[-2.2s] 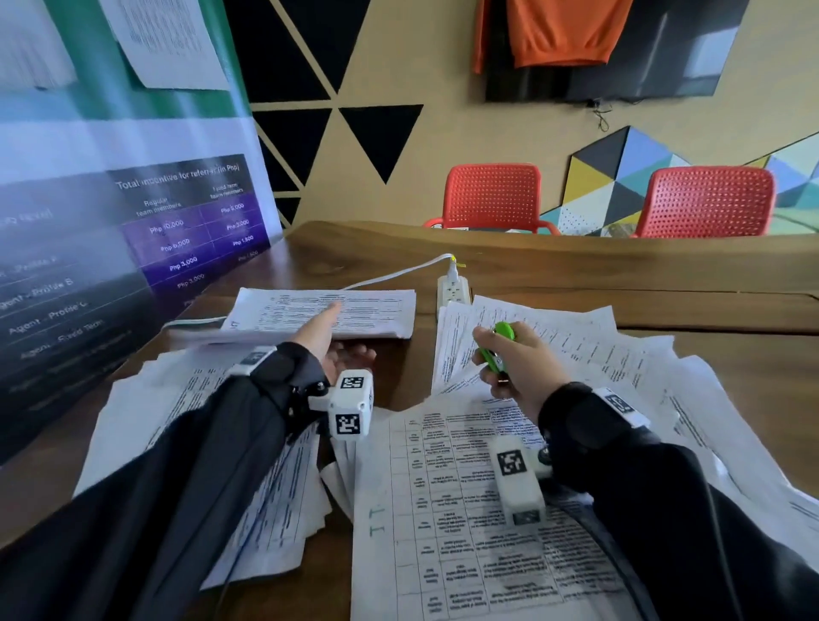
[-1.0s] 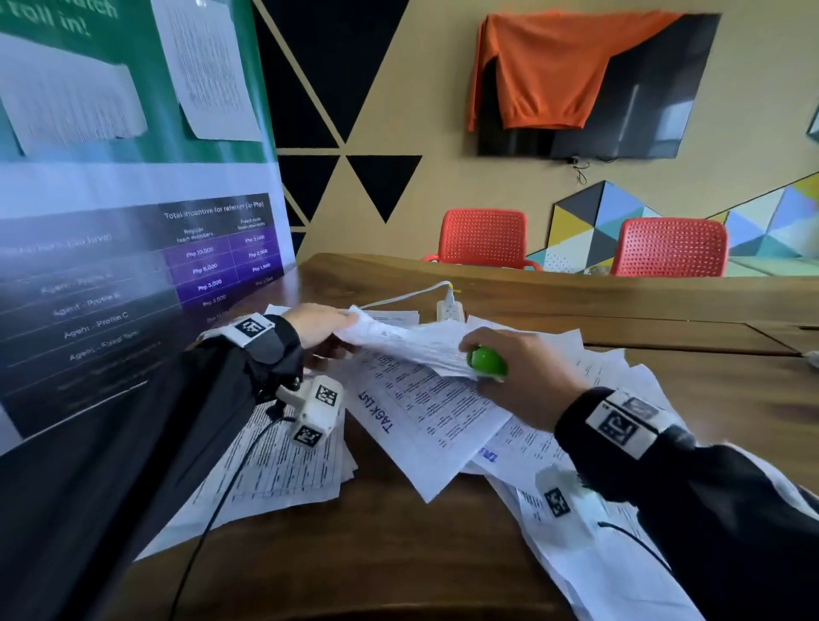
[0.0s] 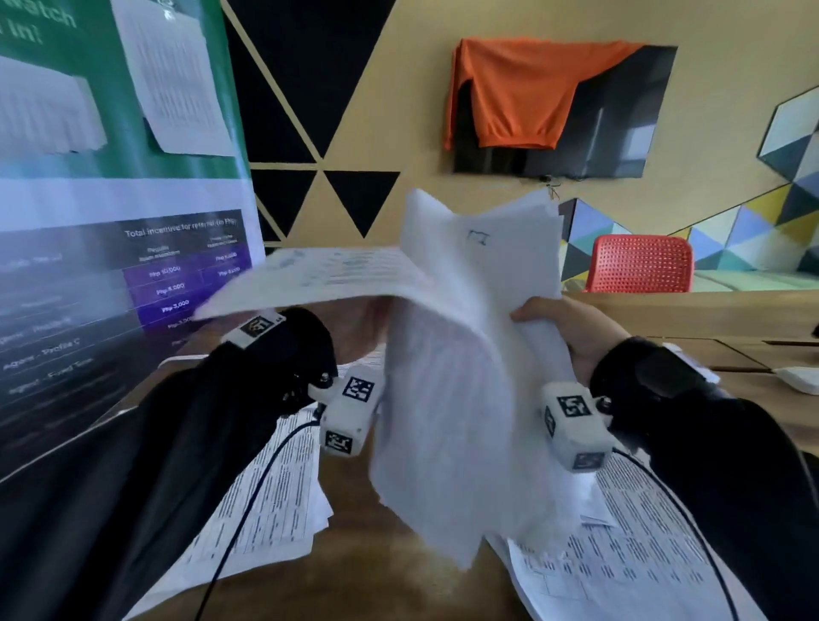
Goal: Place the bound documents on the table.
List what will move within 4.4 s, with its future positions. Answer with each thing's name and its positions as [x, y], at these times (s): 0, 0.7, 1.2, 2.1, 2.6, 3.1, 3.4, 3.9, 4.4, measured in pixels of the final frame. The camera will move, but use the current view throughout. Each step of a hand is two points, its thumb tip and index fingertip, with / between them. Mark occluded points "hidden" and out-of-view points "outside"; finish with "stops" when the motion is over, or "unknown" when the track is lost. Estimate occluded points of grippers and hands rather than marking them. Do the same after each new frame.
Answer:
small green stapler: hidden [443, 355] [417, 384] [412, 390] [410, 396] [411, 398] [408, 397] [395, 397] [395, 395]
paper packet marked I.T.: [467, 371] [451, 499] [439, 486] [430, 487] [426, 489] stops
left hand: [395, 311]/[405, 300] [391, 422]/[389, 415] [384, 423]/[392, 420] [384, 418]/[393, 414] [381, 411]/[391, 407] [379, 404]/[388, 406] [379, 407]/[385, 408] [377, 408]/[383, 412] [374, 404]/[380, 414]
right hand: [514, 318]/[499, 306] [428, 347]/[439, 334] [397, 382]/[402, 385] [396, 410]/[398, 392] [396, 413]/[397, 396] [403, 413]/[399, 401] [398, 412]/[395, 399] [388, 409]/[386, 396] [390, 407]/[388, 395]

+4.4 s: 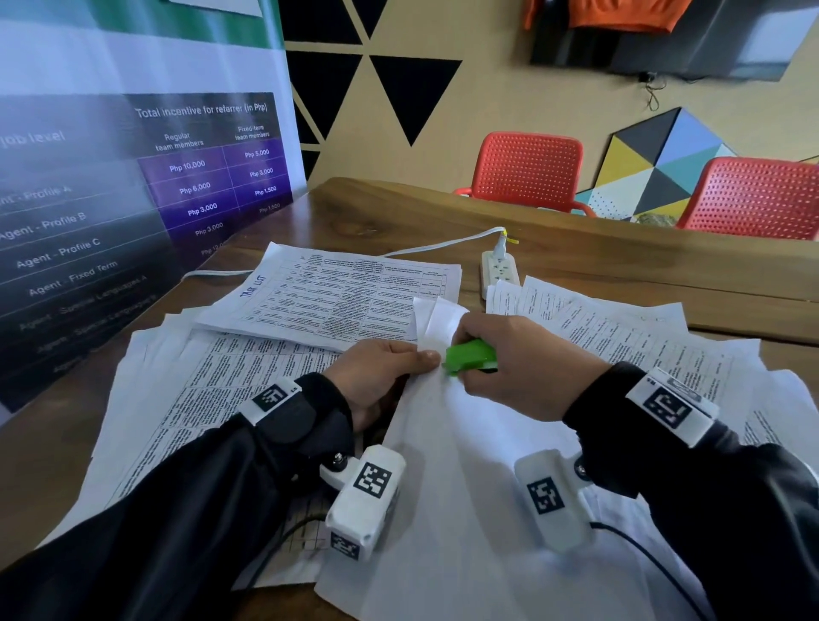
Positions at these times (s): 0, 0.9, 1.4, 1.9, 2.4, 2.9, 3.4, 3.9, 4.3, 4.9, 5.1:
small green stapler: [470, 356] [475, 353] [484, 352] [490, 343] [484, 357] [480, 357] [480, 365] [476, 365] [479, 360] [482, 368] [487, 378]
paper packet marked I.T.: [486, 467] [489, 467] [490, 465] [495, 463] [496, 466] [495, 468] [505, 490] [507, 490] [503, 482] [505, 484] [508, 490]
left hand: [438, 362]/[443, 373] [440, 374]/[452, 366] [453, 373]/[450, 364] [446, 368]/[451, 373] [444, 368]/[446, 381] [448, 368]/[454, 379] stops
right hand: [462, 371]/[460, 355] [459, 372]/[461, 357] [461, 355]/[468, 366] [469, 366]/[473, 348] [467, 377]/[468, 358] [467, 377]/[465, 357] [470, 387]/[467, 366] [472, 384]/[461, 367] [475, 378]/[460, 362] [473, 380]/[458, 356] [483, 397]/[462, 364]

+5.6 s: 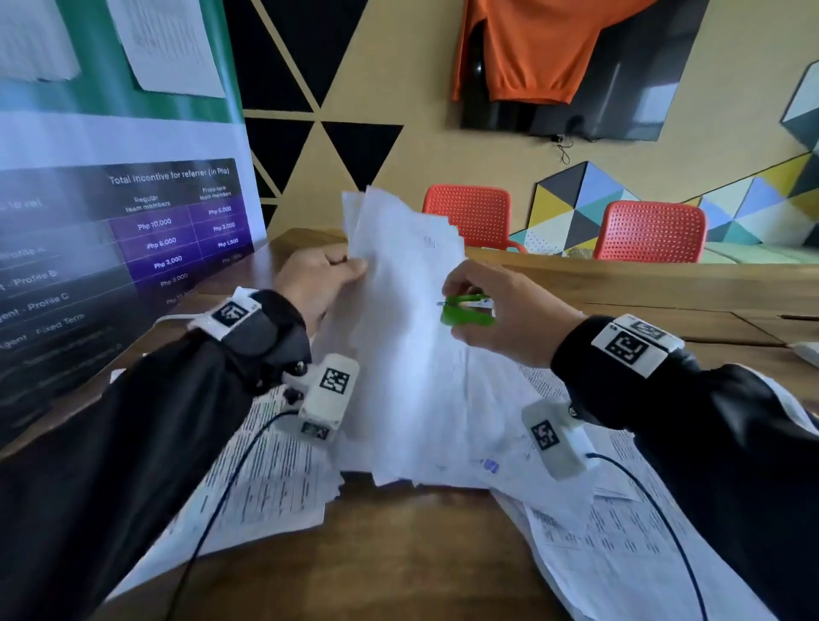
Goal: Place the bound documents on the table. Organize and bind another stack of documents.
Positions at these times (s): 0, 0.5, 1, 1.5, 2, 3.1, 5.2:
small green stapler: [467, 310] [558, 228] [403, 349] [369, 360] [383, 358] [598, 433] [598, 433]
paper packet marked I.T.: [403, 346] [450, 313] [431, 393] [436, 412] [439, 410] [429, 412] [439, 393]
left hand: [367, 264]/[376, 266] [371, 337]/[388, 347] [382, 365]/[364, 346] [376, 377]/[375, 377] [376, 376]/[382, 375] [381, 372]/[374, 387] outside
right hand: [454, 329]/[447, 298] [518, 245]/[504, 219] [411, 370]/[400, 354] [393, 383]/[384, 369] [386, 372]/[393, 370] [376, 364]/[387, 368] [258, 508]/[287, 458]

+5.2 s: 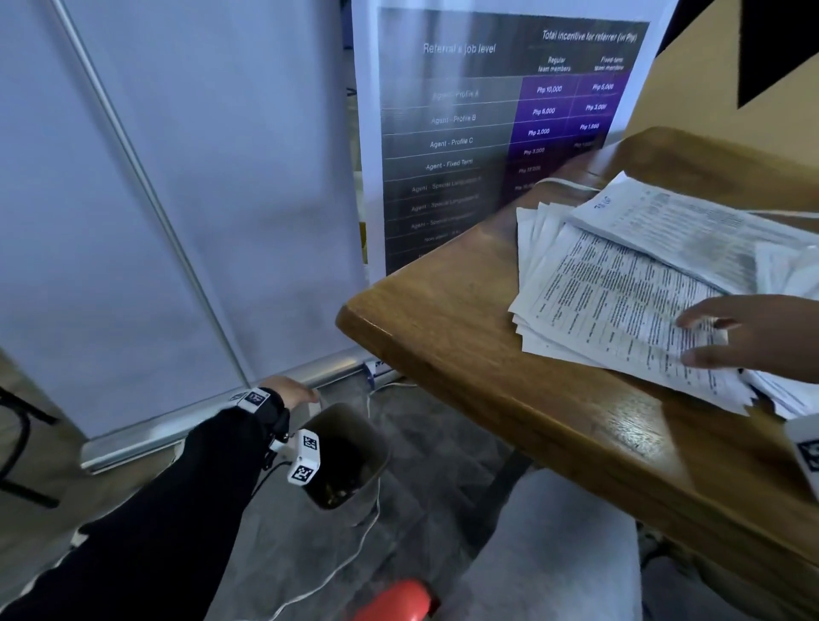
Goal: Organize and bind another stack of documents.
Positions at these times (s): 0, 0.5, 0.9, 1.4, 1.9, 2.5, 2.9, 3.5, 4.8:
paper packet marked I.T.: [787, 288] [787, 288] [787, 288] outside outside outside outside outside outside
left hand: [315, 396]/[303, 395] [446, 123]/[440, 148] outside/[776, 302] [814, 306]/[784, 303] outside outside outside [790, 208]/[781, 203] outside
right hand: [693, 368]/[684, 344] outside outside outside outside unknown

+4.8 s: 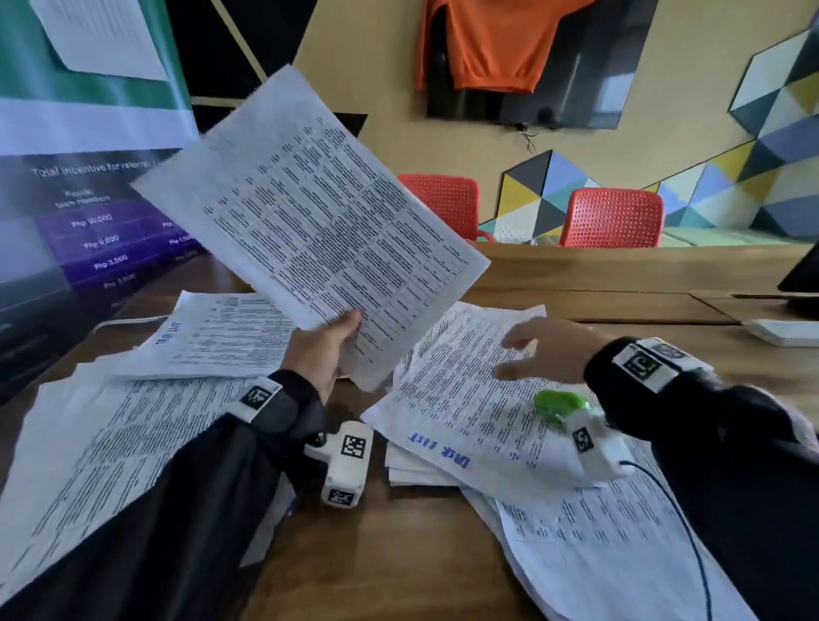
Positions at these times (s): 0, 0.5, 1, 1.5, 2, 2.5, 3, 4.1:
small green stapler: [561, 407] [453, 349] [406, 327] [406, 326] [411, 327] [419, 326] [462, 316] [548, 279]
paper packet marked I.T.: [314, 228] [296, 239] [267, 238] [282, 237] [288, 223] [287, 244] [238, 325] [216, 331]
paper packet with bold task list heading: [480, 403] [480, 403] [480, 403] [480, 403] [480, 403] [480, 403] [480, 403] [410, 240]
left hand: [360, 309]/[367, 315] [343, 311]/[353, 320] [325, 311]/[331, 323] [335, 312]/[337, 322] [347, 310]/[346, 326] [339, 309]/[339, 327] [307, 303]/[323, 339] [321, 266]/[294, 262]
right hand: [485, 370]/[500, 349] [437, 336]/[426, 341] [407, 320]/[409, 326] [412, 316]/[391, 326] [411, 313]/[401, 333] [425, 299]/[406, 316] [449, 311]/[457, 314] [530, 266]/[536, 267]

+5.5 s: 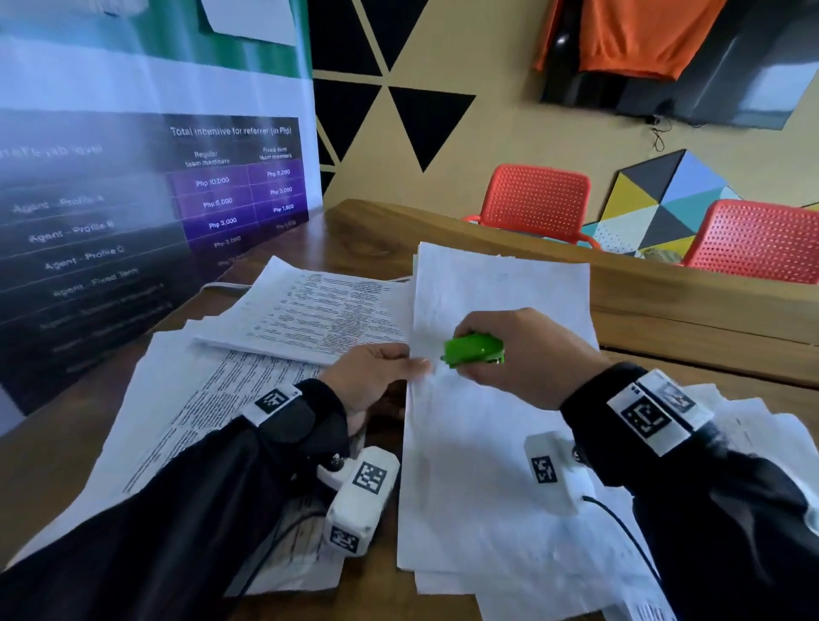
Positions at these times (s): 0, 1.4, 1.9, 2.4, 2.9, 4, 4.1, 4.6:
small green stapler: [472, 350] [468, 350] [479, 357] [481, 340] [485, 355] [471, 357] [473, 361] [479, 369]
paper packet with bold task list heading: [499, 410] [492, 423] [487, 425] [493, 428] stops
left hand: [433, 371]/[440, 362] [436, 358]/[434, 373] [439, 358]/[433, 372] [455, 358]/[418, 382] [442, 360]/[442, 366] [442, 357]/[444, 364] [443, 358]/[447, 363] [442, 364]/[444, 368]
right hand: [461, 366]/[457, 346] [457, 354]/[453, 347] [456, 361]/[463, 363] [457, 350]/[467, 348] [473, 375]/[467, 355] [467, 371]/[459, 354] [466, 375]/[458, 358] [467, 391]/[455, 359]

